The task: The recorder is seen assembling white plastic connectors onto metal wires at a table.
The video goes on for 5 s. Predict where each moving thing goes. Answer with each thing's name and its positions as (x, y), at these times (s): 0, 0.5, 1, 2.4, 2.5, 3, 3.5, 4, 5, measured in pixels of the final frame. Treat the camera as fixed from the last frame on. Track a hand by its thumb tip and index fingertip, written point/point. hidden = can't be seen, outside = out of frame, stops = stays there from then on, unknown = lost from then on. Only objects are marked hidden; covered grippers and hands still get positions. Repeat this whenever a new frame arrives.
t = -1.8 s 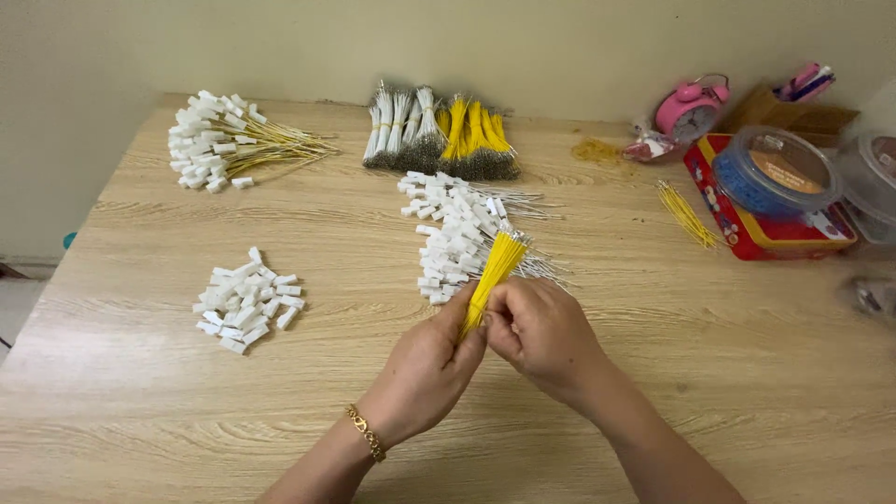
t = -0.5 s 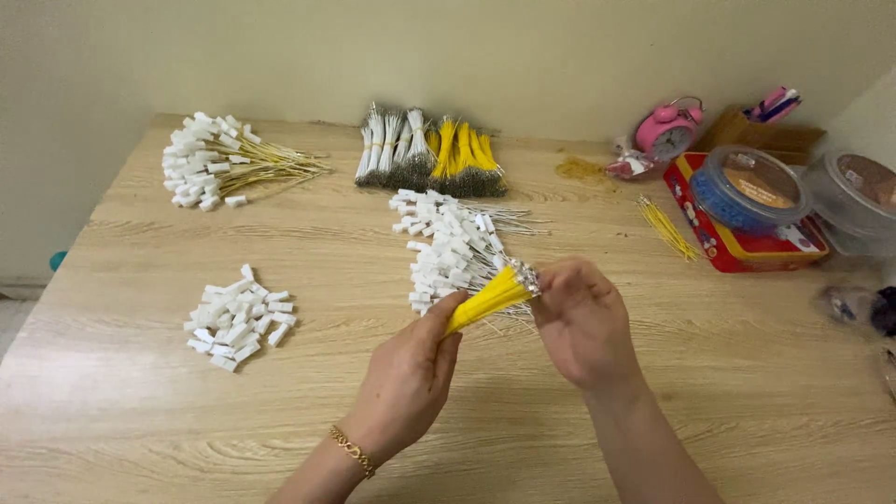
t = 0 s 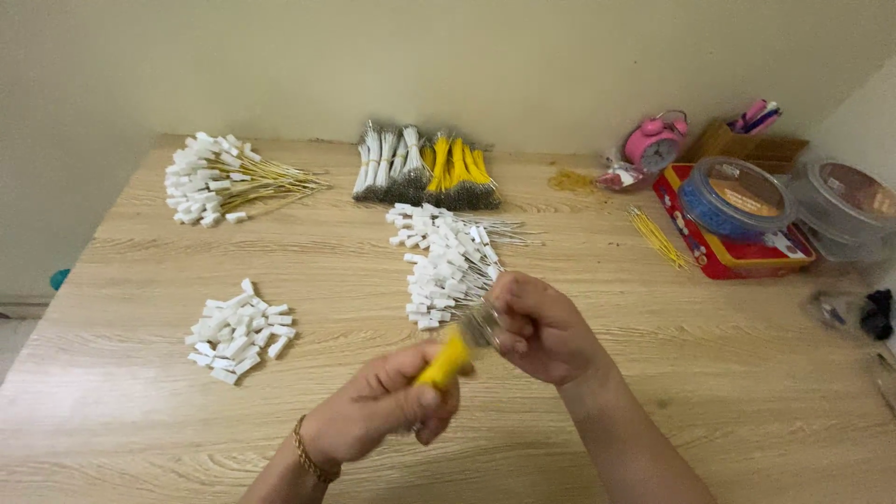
thick bundle of yellow wires: (445, 361) (414, 315) (421, 311) (441, 304) (445, 303) (456, 301) (432, 285) (445, 322) (431, 286)
left hand: (437, 397)/(466, 374) (405, 333)/(436, 323) (410, 325)/(439, 331) (421, 311)/(445, 326) (425, 310)/(453, 323) (436, 311)/(463, 320) (427, 308)/(435, 283) (420, 341)/(427, 310) (421, 316)/(427, 287)
right hand: (511, 288)/(507, 304) (488, 305)/(482, 318) (450, 313)/(441, 308) (455, 312)/(455, 317) (465, 307)/(467, 313) (479, 302)/(475, 305) (486, 322)/(496, 330) (512, 253)/(504, 257) (448, 337)/(452, 340)

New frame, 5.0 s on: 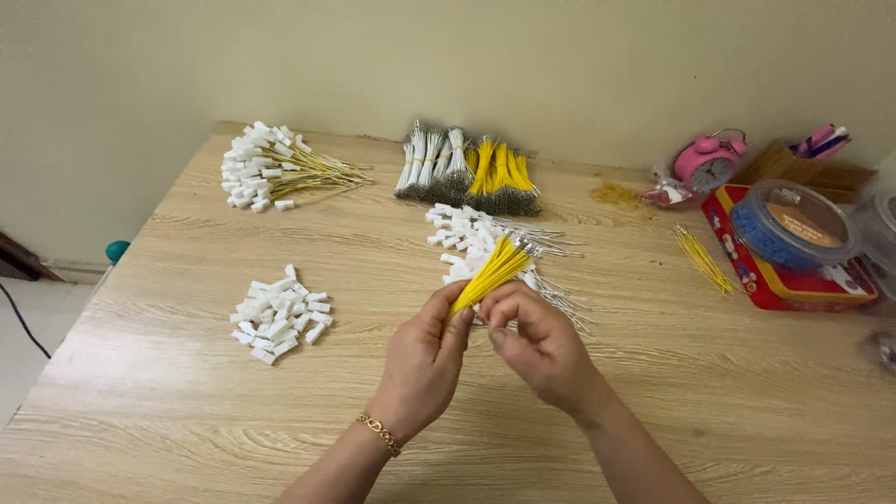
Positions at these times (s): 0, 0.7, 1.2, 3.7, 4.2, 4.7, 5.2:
thick bundle of yellow wires: (479, 286) (466, 287) (464, 298) (530, 397) (592, 402) (757, 360) (747, 359)
left hand: (467, 315)/(474, 286) (450, 309)/(451, 280) (448, 322)/(467, 306) (504, 434)/(518, 399) (554, 390)/(551, 371) (489, 326)/(486, 303) (482, 329)/(479, 307)
right hand: (494, 338)/(497, 342) (526, 308)/(528, 315) (506, 288)/(506, 294) (543, 406)/(523, 340) (578, 401)/(578, 401) (721, 366)/(739, 358) (729, 335)/(734, 337)

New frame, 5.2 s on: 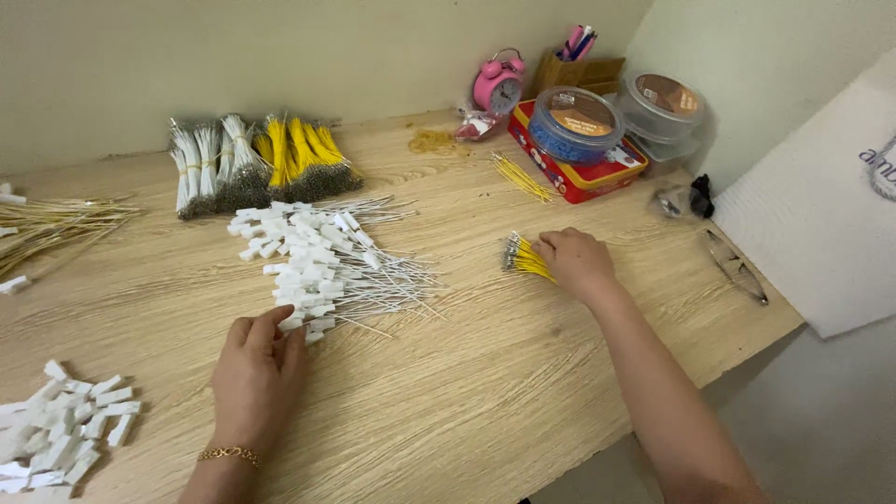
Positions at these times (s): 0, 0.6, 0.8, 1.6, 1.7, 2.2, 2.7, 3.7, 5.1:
small bunch of yellow wires: hidden hidden (597, 213) (572, 213) (579, 200) (476, 231) (402, 231) (378, 240) (370, 258)
white connector with wire: hidden hidden hidden hidden hidden hidden (343, 242) (337, 265) (336, 272)
left hand: (299, 338)/(290, 314) (296, 341)/(282, 313) (298, 339)/(284, 308) (358, 273)/(369, 268) (358, 273)/(363, 267) (367, 268)/(361, 264) (343, 253)/(349, 239) (329, 261)/(348, 271) (308, 258)/(333, 262)
right hand: (537, 244)/(544, 242) (559, 228)/(556, 231) (580, 213)/(582, 205) (560, 218)/(565, 212) (567, 212)/(573, 205) (468, 246)/(462, 231) (379, 247)/(377, 235) (356, 254)/(354, 254) (353, 276)/(359, 275)

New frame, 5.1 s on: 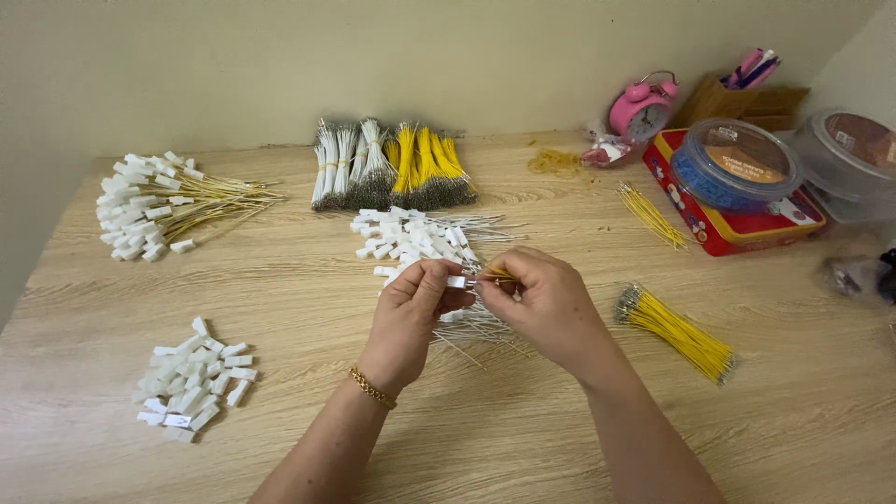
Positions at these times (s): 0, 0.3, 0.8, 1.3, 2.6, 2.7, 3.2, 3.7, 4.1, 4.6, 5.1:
small bunch of yellow wires: (500, 277) (503, 267) (487, 281) (513, 263) (552, 242) (545, 235) (513, 263) (508, 257) (508, 259) (505, 258) (502, 267)
white connector with wire: (456, 281) (453, 280) (458, 288) (433, 328) hidden hidden (406, 412) stops
white connector with wire: hidden hidden hidden hidden (378, 192) (370, 180) (472, 250) (464, 258) (453, 255) (453, 260) (457, 265)
left hand: (435, 265)/(455, 271) (433, 261)/(453, 269) (439, 268)/(455, 277) (422, 313)/(438, 323) (374, 206)/(363, 196) (374, 195)/(360, 185) (461, 255)/(467, 246) (459, 255)/(463, 248) (441, 251)/(447, 244) (437, 253)/(446, 249) (440, 258)/(448, 253)
right hand: (480, 292)/(485, 293) (483, 286)/(480, 283) (472, 297)/(474, 293) (515, 256)/(497, 259) (526, 245)/(528, 228) (522, 245)/(525, 229) (493, 276)/(485, 268) (483, 269)/(480, 259) (483, 267)/(478, 267) (484, 269)/(483, 269) (483, 275)/(474, 271)

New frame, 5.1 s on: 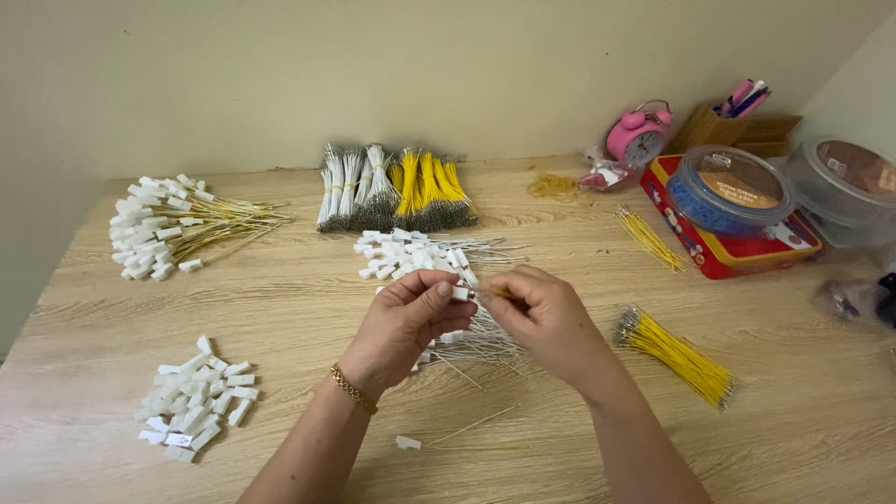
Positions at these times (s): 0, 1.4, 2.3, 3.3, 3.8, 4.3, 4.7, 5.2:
small bunch of yellow wires: (504, 294) (529, 276) (513, 297) (503, 292) (502, 300) (524, 288) (548, 265) (514, 290)
white connector with wire: (461, 293) (410, 430) stops
white connector with wire: hidden hidden (450, 292) (451, 293) (454, 300) (442, 327) (425, 398) (425, 398)
left hand: (444, 285)/(452, 279) (444, 359)/(441, 341) (459, 296)/(463, 291) (456, 293)/(457, 279) (458, 298)/(459, 283) (445, 335)/(443, 317) (428, 382)/(428, 367) (436, 320)/(438, 310)
right hand: (486, 302)/(478, 298) (507, 280)/(504, 271) (484, 305)/(478, 294) (482, 296)/(477, 306) (481, 308)/(484, 309) (509, 281)/(498, 281) (526, 261)/(527, 246) (491, 286)/(486, 279)

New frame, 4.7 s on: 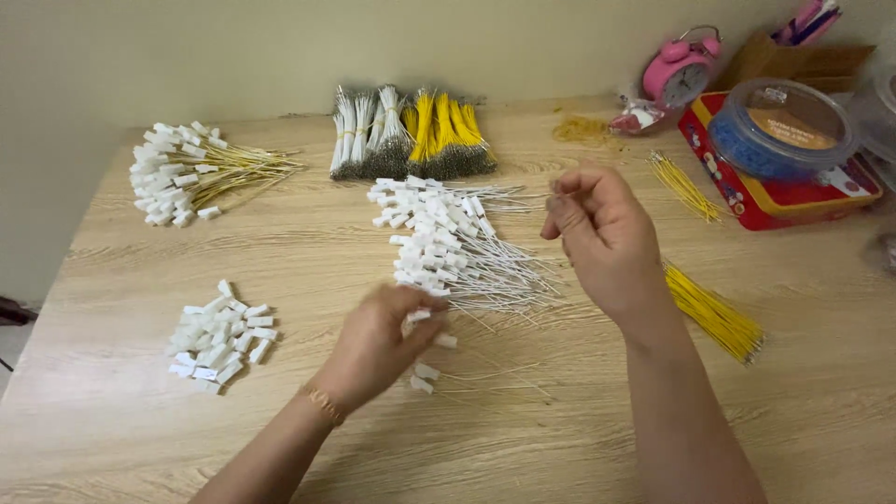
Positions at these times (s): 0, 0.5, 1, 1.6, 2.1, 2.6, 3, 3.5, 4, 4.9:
small bunch of yellow wires: (577, 204) (537, 232) (514, 250) (521, 244) (517, 249) (505, 247) (564, 211) (565, 220) (559, 213) (504, 255)
white connector with wire: hidden hidden (463, 245) (459, 240) (467, 246) (470, 248) (447, 294) (437, 360) stops
left hand: (445, 326)/(445, 312) (453, 266)/(456, 256) (467, 252)/(472, 243) (451, 233)/(460, 226) (458, 239)/(463, 232) (461, 244)/(465, 237) (458, 314)/(458, 303) (447, 294)/(448, 288) (469, 227)/(468, 226) (433, 249)/(442, 238)
right hand: (553, 200)/(554, 184) (513, 228)/(507, 220) (485, 262)/(488, 254) (497, 250)/(487, 247) (491, 254)/(489, 249) (478, 255)/(484, 258) (548, 208)/(531, 202) (533, 212)/(530, 204) (534, 212)/(529, 201) (475, 259)/(479, 264)

